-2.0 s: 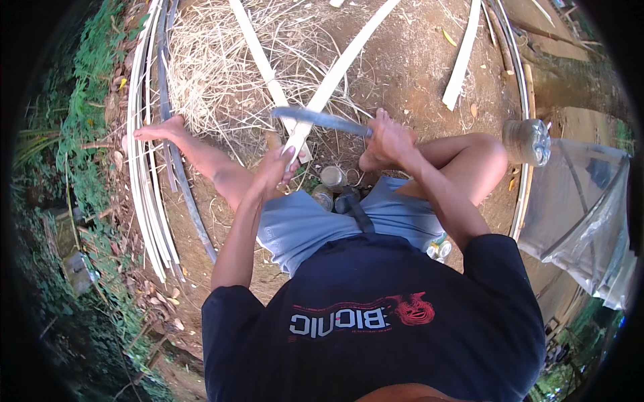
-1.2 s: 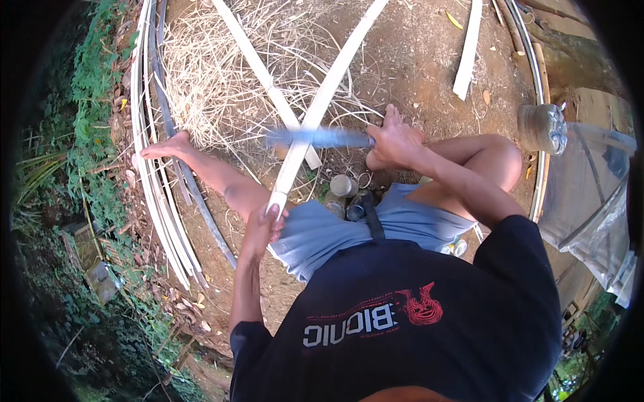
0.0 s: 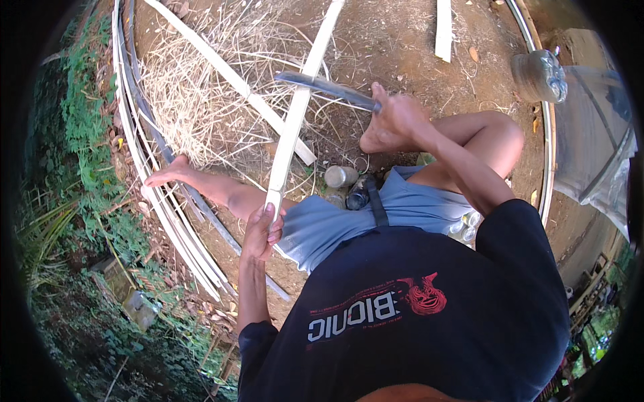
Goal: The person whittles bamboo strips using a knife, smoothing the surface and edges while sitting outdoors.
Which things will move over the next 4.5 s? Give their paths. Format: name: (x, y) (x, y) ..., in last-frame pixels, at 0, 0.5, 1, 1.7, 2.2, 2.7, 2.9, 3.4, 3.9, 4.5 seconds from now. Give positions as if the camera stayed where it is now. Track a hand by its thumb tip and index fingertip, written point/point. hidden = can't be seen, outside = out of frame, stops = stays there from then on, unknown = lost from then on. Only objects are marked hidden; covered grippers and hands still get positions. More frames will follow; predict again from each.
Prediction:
long metal knife with red handle: (338, 91) (333, 108) (334, 81) (355, 79) (348, 77) (336, 133) (357, 74) (349, 118) (357, 66) (345, 146)
long pale bamboo strip: (299, 105) (297, 110) (299, 108) (309, 143) (309, 127) (310, 106) (306, 109) (301, 112) (303, 110) (312, 118)
left hand: (268, 206)/(281, 215) (268, 223)/(281, 233) (263, 242)/(275, 253) (269, 251)/(266, 250) (292, 185)/(298, 193) (287, 163)/(295, 173) (287, 165)/(293, 177) (280, 184)/(286, 198) (277, 193)/(284, 208) (295, 200)/(296, 207)
right hand: (378, 122)/(381, 110) (384, 107)/(385, 95) (378, 95)/(379, 87) (381, 100)/(383, 99) (373, 105)/(375, 100) (376, 130)/(380, 94) (384, 113)/(387, 102) (396, 110)/(392, 98) (391, 91)/(399, 90) (390, 124)/(393, 112)

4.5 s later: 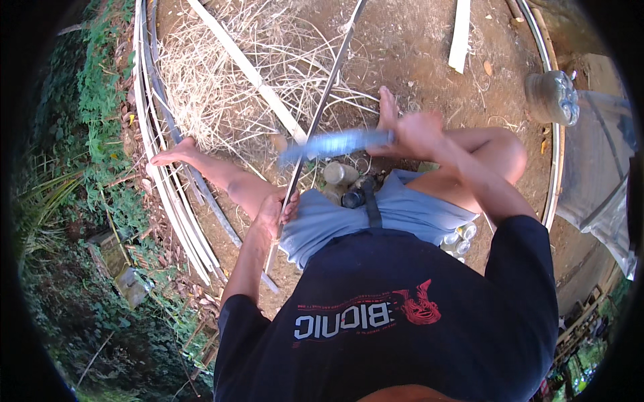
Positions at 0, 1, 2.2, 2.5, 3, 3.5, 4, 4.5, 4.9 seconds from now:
long metal knife with red handle: (347, 143) (384, 64) (378, 72) (365, 92) (357, 119) (358, 88) (353, 88) (338, 122) (340, 157)
long pale bamboo strip: (319, 113) (319, 117) (323, 112) (324, 116) (320, 112) (318, 105) (325, 98) (323, 101) (320, 97)
left hand: (292, 190)/(292, 198) (291, 190)/(290, 202) (296, 178)/(301, 190) (300, 178)/(305, 186) (292, 182)/(299, 192) (291, 186)/(292, 192) (293, 193)/(294, 196) (297, 185)/(294, 186) (291, 190)/(289, 188)
right hand: (394, 125)/(398, 114) (412, 91)/(418, 92) (398, 98)/(405, 102) (396, 116)/(399, 112) (407, 110)/(408, 105) (387, 116)/(396, 109) (389, 111)/(396, 100) (379, 135)/(387, 125) (388, 138)/(391, 118)

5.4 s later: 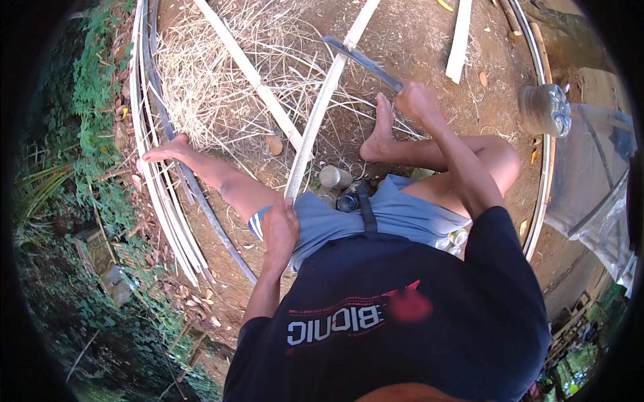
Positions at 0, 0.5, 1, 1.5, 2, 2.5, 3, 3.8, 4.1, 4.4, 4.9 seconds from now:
long metal knife with red handle: (370, 66) (345, 131) (389, 72) (380, 86) (362, 101) (345, 119) (382, 62) (369, 77) (409, 37) (355, 95) (341, 173)
long pale bamboo strip: (321, 105) (328, 115) (324, 123) (317, 135) (327, 119) (323, 110) (313, 115) (310, 131) (313, 133) (305, 137) (315, 131)
left hand: (286, 202)/(284, 204) (290, 202)/(297, 212) (278, 214)/(286, 225) (280, 206)/(281, 212) (310, 143)/(316, 156) (298, 154)/(301, 169) (279, 179)/(281, 193) (279, 190)/(284, 205) (282, 211)/(282, 222) (277, 213)/(277, 225) (276, 198)/(285, 215)
right hand: (391, 104)/(397, 104) (384, 133)/(391, 122) (417, 103)/(419, 97) (397, 116)/(404, 120) (390, 127)/(393, 124) (391, 120)/(391, 103) (408, 92)/(413, 93) (398, 129)/(395, 105) (426, 66)/(431, 72) (397, 117)/(398, 108) (398, 146)/(395, 110)

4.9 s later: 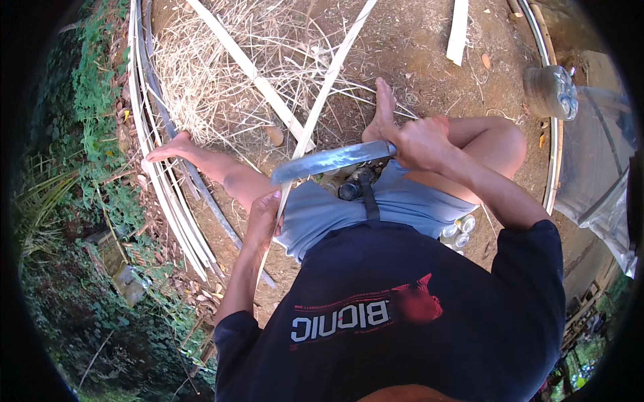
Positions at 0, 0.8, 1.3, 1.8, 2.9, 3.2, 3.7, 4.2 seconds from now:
long metal knife with red handle: (342, 158) (379, 48) (341, 86) (380, 19) (367, 125) (315, 154) (333, 105) (337, 91)
long pale bamboo strip: (314, 116) (308, 99) (296, 92) (298, 79) (297, 123) (295, 123) (298, 133) (297, 123)
left hand: (276, 186)/(287, 203) (259, 191)/(267, 207) (248, 197)/(258, 209) (231, 219)/(238, 232) (277, 185)/(291, 190) (280, 182)/(287, 195) (288, 193)/(291, 205) (281, 197)/(284, 206)
right hand: (400, 127)/(395, 90) (419, 76)/(424, 74) (394, 83)/(395, 78) (414, 48)/(419, 46) (359, 170)/(367, 176) (363, 175)/(368, 167) (375, 112)/(384, 104) (372, 112)/(380, 101)

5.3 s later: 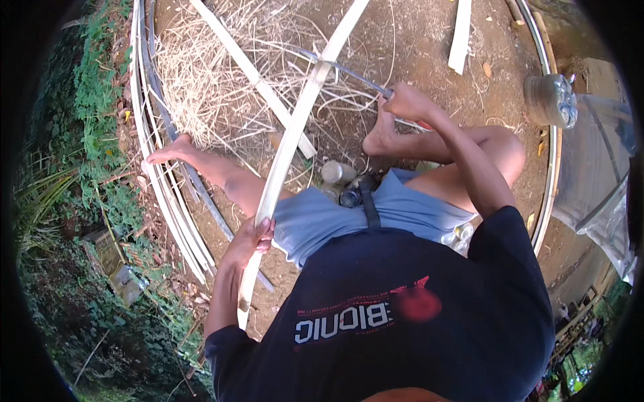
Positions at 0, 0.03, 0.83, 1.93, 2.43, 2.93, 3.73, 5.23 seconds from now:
long metal knife with red handle: (354, 75) (353, 78) (340, 85) (362, 85) (386, 48) (332, 94) (416, 35) (381, 63)
long pale bamboo strip: (293, 135) (291, 138) (295, 126) (333, 99) (321, 111) (315, 111) (313, 105) (300, 133)
left hand: (270, 214)/(272, 226) (270, 214)/(271, 225) (257, 252)/(258, 264) (285, 194)/(289, 201) (260, 217)/(263, 223) (259, 224)/(261, 233) (279, 181)/(279, 194) (255, 226)/(261, 237)
right hand: (388, 104)/(392, 105) (384, 107)/(388, 109) (376, 107)/(381, 106) (404, 92)/(405, 90) (406, 84)/(410, 83) (385, 107)/(387, 104) (410, 70)/(417, 76) (405, 92)/(412, 94)

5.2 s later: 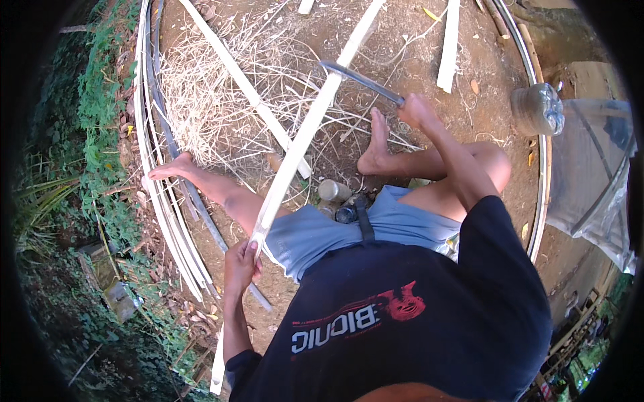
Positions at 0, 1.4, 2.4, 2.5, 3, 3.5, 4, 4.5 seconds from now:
long metal knife with red handle: (370, 85) (365, 64) (366, 78) (363, 80) (344, 126) (331, 137) (364, 102) (323, 154)
long pale bamboo strip: (296, 153) (289, 147) (310, 200) (312, 191) (290, 194) (297, 183) (310, 150) (304, 151)
left hand: (253, 241)/(259, 253) (236, 266)/(239, 277) (289, 266)/(288, 267) (295, 246)/(294, 248) (253, 225)/(240, 220) (265, 263)/(270, 272) (281, 222)/(288, 227) (267, 237)/(275, 242)
right hand: (394, 111)/(401, 113) (394, 86)/(395, 86) (363, 108)/(370, 109) (361, 110)/(369, 113) (359, 161)/(372, 167) (352, 174)/(362, 169) (384, 139)/(382, 132) (360, 160)/(371, 150)

